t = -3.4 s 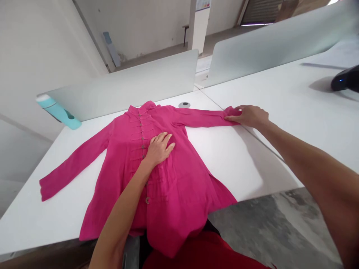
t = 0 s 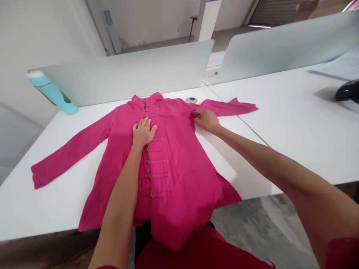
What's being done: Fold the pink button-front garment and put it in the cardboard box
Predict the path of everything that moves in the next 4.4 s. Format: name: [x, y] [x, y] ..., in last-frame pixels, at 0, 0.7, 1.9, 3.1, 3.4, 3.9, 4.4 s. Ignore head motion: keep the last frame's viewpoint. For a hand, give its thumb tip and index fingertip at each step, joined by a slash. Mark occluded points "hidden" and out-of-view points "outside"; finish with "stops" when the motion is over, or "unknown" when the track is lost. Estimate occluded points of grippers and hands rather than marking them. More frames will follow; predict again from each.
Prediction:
right hand: [196, 121]/[191, 115] [219, 110]/[220, 103] [205, 122]/[200, 119] [195, 114]/[192, 117] [200, 118]/[197, 119] [213, 119]/[210, 117] [211, 108]/[205, 111]

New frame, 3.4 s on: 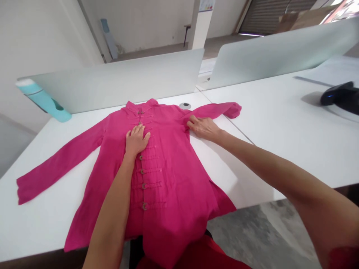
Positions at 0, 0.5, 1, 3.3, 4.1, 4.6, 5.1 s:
left hand: [147, 133]/[145, 127] [147, 133]/[145, 126] [147, 133]/[145, 126] [147, 133]/[145, 126] [175, 127]/[174, 119] [187, 135]/[190, 131] [186, 135]/[188, 129]
right hand: [193, 124]/[190, 125] [206, 125]/[203, 123] [203, 114]/[198, 117] [277, 86]/[273, 79] [267, 141]/[264, 135] [299, 129]/[301, 117] unknown

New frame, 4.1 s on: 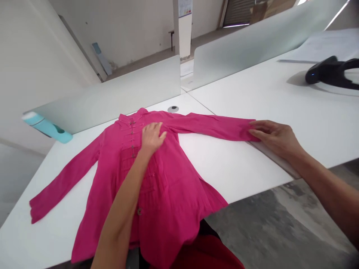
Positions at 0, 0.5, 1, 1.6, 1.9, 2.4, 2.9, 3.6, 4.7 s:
left hand: [164, 133]/[162, 125] [177, 138]/[180, 133] [176, 138]/[177, 132] [176, 135]/[179, 138] [176, 135]/[179, 138] [178, 136]/[182, 138] [178, 137]/[181, 139] [177, 135]/[179, 136] [181, 135]/[180, 131]
right hand: [251, 132]/[248, 127] [270, 118]/[270, 107] unknown

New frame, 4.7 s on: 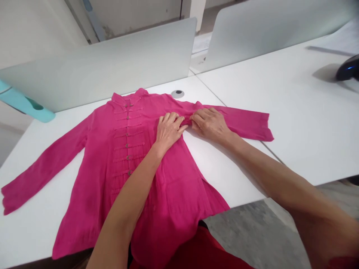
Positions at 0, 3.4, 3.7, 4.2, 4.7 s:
pink button-front garment: [137, 160] [145, 158] [135, 162] [144, 159] [141, 159]
left hand: [184, 125]/[183, 121] [135, 134]/[134, 125] [122, 137]/[125, 129] [99, 137]/[104, 136] unknown
right hand: [192, 121]/[191, 123] [204, 58]/[215, 45] [141, 48]/[132, 33] [111, 119]/[112, 116] [184, 120]/[184, 118]

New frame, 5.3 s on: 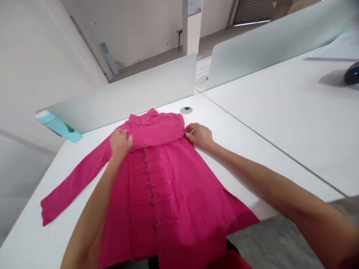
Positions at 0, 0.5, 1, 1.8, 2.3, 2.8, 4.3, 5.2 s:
pink button-front garment: [155, 172] [156, 169] [155, 170] [159, 172] [166, 165] [163, 168] [155, 173] [162, 170]
left hand: [131, 136]/[130, 132] [184, 116]/[180, 118] [179, 114]/[180, 116] [141, 131]/[137, 124] [57, 201]/[44, 209] [37, 180]/[37, 179] [153, 124]/[153, 127] [116, 155]/[117, 149]

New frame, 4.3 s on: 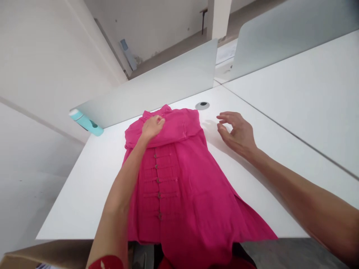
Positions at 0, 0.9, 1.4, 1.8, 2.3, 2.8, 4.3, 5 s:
pink button-front garment: [164, 168] [172, 166] stops
left hand: [163, 120]/[164, 123] [129, 150]/[130, 144] [122, 151]/[126, 148] [124, 153]/[127, 147] [124, 152]/[127, 146] [141, 152]/[143, 147] [153, 153]/[157, 148] [154, 154]/[157, 147]
right hand: [219, 126]/[214, 120] [181, 129]/[187, 127] unknown

